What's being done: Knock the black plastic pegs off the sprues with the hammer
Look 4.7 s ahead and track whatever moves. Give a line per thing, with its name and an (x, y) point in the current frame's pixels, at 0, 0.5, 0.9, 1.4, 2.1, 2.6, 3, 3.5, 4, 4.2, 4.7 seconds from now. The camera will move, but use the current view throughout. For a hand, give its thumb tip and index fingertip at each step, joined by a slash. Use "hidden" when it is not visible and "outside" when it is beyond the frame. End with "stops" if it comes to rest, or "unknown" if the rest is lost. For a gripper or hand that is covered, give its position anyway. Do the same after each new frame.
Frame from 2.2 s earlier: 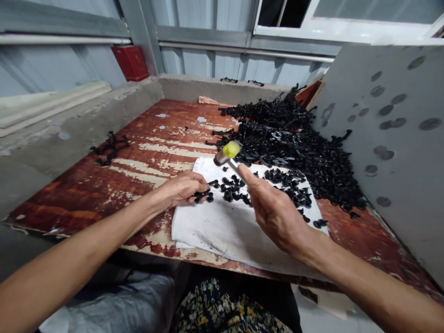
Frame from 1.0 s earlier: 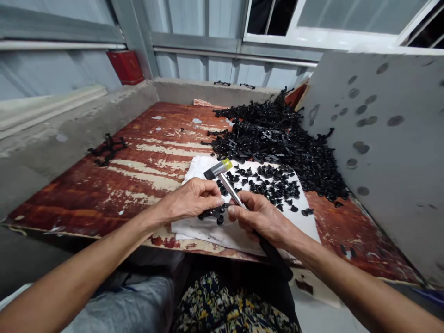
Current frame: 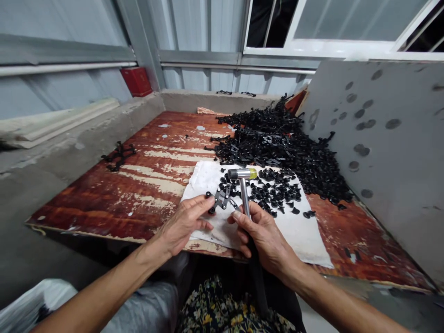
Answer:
hammer with yellow-tipped head: (246, 207) (238, 214) (248, 195) (259, 198) (242, 194) (236, 196) (239, 194) (238, 196) (242, 198) (244, 205) (265, 219)
black plastic sprue: (222, 200) (221, 204) (225, 229) (222, 206) (212, 226) (209, 227) (204, 226) (193, 212) (193, 210) (198, 211) (209, 207)
left hand: (222, 199)/(219, 205) (225, 197)/(226, 205) (233, 226)/(223, 235) (211, 199)/(208, 200) (226, 210)/(218, 222) (226, 209)/(221, 201) (219, 208)/(211, 202) (209, 202)/(199, 194) (209, 198)/(199, 193) (214, 196)/(205, 192) (226, 193)/(215, 189)
right hand: (230, 213)/(237, 218) (222, 219)/(227, 223) (233, 202)/(237, 204) (241, 198)/(249, 199) (230, 202)/(231, 202) (224, 203)/(227, 205) (236, 202)/(234, 209) (259, 221)/(236, 195) (263, 220)/(241, 197) (265, 225)/(243, 203) (274, 233)/(258, 213)

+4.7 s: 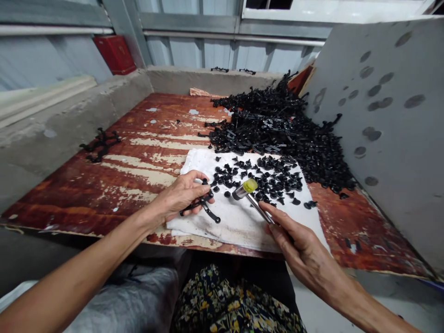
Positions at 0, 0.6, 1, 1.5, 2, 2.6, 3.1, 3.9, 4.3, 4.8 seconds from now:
hammer with yellow-tipped head: (264, 213) (264, 212) (264, 213) (250, 193) (241, 186) (235, 189) (272, 201) (272, 202) (271, 202) (262, 198)
black plastic sprue: (201, 201) (204, 200) (204, 200) (202, 199) (203, 199) (204, 200) (205, 189) stops
left hand: (220, 185)/(208, 180) (223, 187)/(209, 182) (220, 186)/(209, 181) (213, 187)/(210, 181) (211, 188)/(210, 181) (210, 190)/(210, 183) (214, 187)/(203, 170) (214, 188)/(204, 171) (213, 188)/(206, 174) (214, 190)/(207, 178)
right hand: (273, 227)/(256, 205) (274, 225)/(257, 203) (273, 225)/(256, 204) (265, 215)/(245, 187) (260, 211)/(239, 180) (254, 212)/(232, 187) (273, 209)/(266, 186) (273, 209)/(267, 186) (272, 209)/(266, 186) (273, 213)/(255, 185)

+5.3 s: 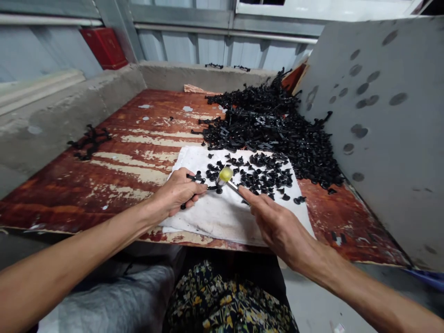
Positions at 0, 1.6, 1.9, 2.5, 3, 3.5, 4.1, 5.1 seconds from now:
hammer with yellow-tipped head: (239, 191) hidden (286, 194) (290, 193) (284, 213) (242, 224) (244, 193) (253, 199)
black plastic sprue: hidden (214, 121) (219, 125) (204, 108) (250, 212) (219, 219) (200, 175) (189, 195)
left hand: (204, 188)/(197, 176) (206, 131)/(204, 130) (207, 120)/(207, 118) (194, 111)/(192, 104) (224, 244)/(238, 251) (239, 203)/(233, 204) (207, 167)/(204, 168) (200, 186)/(193, 197)

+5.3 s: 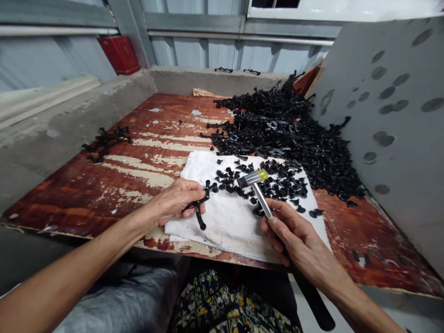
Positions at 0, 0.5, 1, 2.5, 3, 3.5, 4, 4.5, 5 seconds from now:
hammer with yellow-tipped head: (266, 211) (266, 211) (240, 190) (234, 191) (238, 185) (265, 206) (266, 206) (264, 206) (248, 188)
black plastic sprue: (198, 203) (198, 202) (196, 201) (214, 211) (214, 197) (204, 188) stops
left hand: (208, 193)/(202, 205) (209, 194)/(202, 206) (204, 195)/(198, 200) (216, 211)/(208, 221) (221, 196)/(215, 197) (212, 184)/(209, 187) stops
right hand: (266, 213)/(260, 207) (265, 214)/(259, 206) (256, 213)/(234, 185) (225, 195)/(230, 198) (229, 189)/(235, 193) (257, 212)/(255, 218) (258, 211)/(256, 217) (260, 210)/(253, 216) (261, 205)/(240, 179)

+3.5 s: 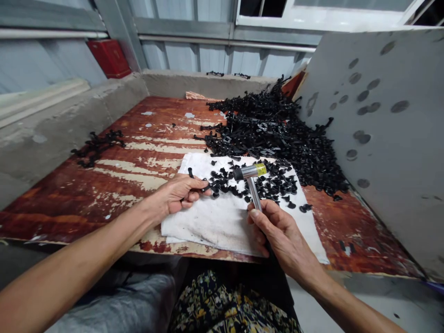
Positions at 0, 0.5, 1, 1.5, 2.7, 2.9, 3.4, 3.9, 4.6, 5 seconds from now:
hammer with yellow-tipped head: (257, 203) (259, 203) (256, 203) (241, 187) (247, 186) (240, 196) (264, 206) (263, 207) (261, 206) (249, 193)
black plastic sprue: (199, 189) (201, 188) (200, 187) (200, 187) (202, 190) (201, 210) (208, 214) (208, 213) stops
left hand: (207, 185)/(204, 187) (207, 185)/(206, 188) (208, 185)/(204, 186) (208, 186)/(204, 187) (202, 181)/(201, 186) (211, 196)/(201, 203) (223, 202)/(209, 212) (221, 200)/(209, 212) (216, 200)/(202, 209) (217, 200)/(203, 207)
right hand: (250, 209)/(249, 215) (251, 208)/(250, 214) (252, 207)/(247, 213) (254, 202)/(233, 179) (264, 210)/(241, 182) (262, 225)/(237, 195) (269, 217)/(255, 194) (270, 218)/(256, 195) (269, 218)/(254, 194) (266, 218)/(244, 188)

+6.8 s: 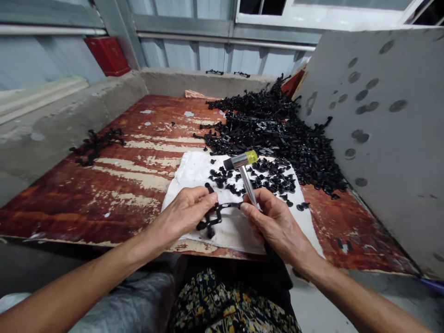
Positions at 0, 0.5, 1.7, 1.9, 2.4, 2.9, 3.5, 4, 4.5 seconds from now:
hammer with yellow-tipped head: (251, 194) (266, 201) (254, 193) (246, 185) (246, 180) (240, 184) (239, 186) (242, 183) (330, 196)
black plastic sprue: (213, 213) (207, 199) (209, 193) (208, 193) (209, 193) (208, 193) (209, 193) (210, 193) hidden
left hand: (222, 196)/(214, 210) (221, 193)/(212, 202) (217, 190)/(207, 200) (218, 190)/(206, 200) (219, 190)/(206, 199) (220, 191)/(207, 199) (221, 191)/(206, 199) (220, 192)/(207, 200) (167, 133)/(159, 126)
right hand: (241, 203)/(245, 207) (261, 205)/(261, 215) (261, 207)/(246, 183) (261, 204)/(242, 179) (262, 199)/(242, 174) (260, 202)/(239, 177) (260, 202)/(238, 178) (259, 203)/(238, 183) (329, 196)/(325, 183)

